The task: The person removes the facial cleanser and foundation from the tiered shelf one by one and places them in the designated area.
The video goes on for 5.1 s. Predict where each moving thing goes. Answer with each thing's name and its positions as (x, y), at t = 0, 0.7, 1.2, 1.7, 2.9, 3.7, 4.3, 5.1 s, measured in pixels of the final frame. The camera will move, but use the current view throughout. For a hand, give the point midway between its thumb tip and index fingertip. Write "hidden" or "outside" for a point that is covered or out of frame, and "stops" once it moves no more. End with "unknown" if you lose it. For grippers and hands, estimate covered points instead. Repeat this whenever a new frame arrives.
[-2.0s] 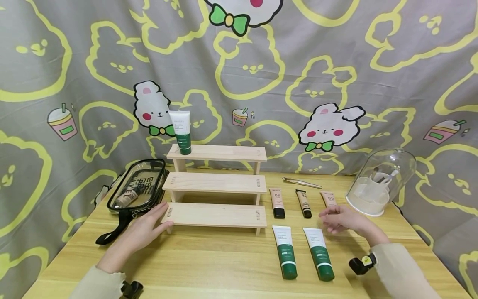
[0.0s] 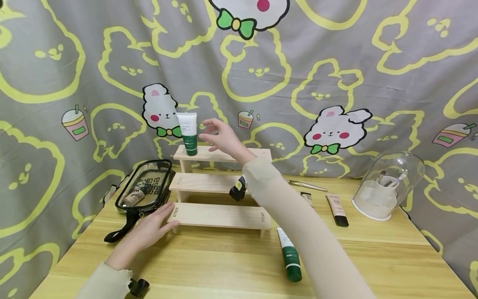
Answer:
white and green facial cleanser tube: (189, 135) (189, 134) (192, 136) (196, 139) (263, 168) (325, 205) (356, 248) (356, 257)
right hand: (200, 129) (191, 120) (197, 119) (204, 123) (277, 147) (337, 185) (362, 225) (355, 236)

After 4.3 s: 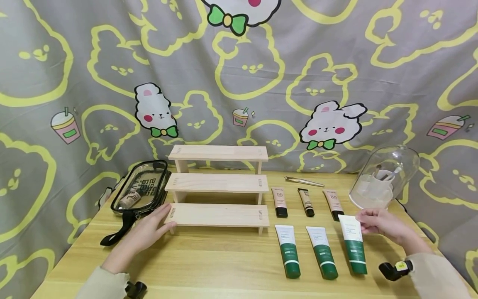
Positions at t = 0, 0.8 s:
right hand: (358, 221) (352, 231)

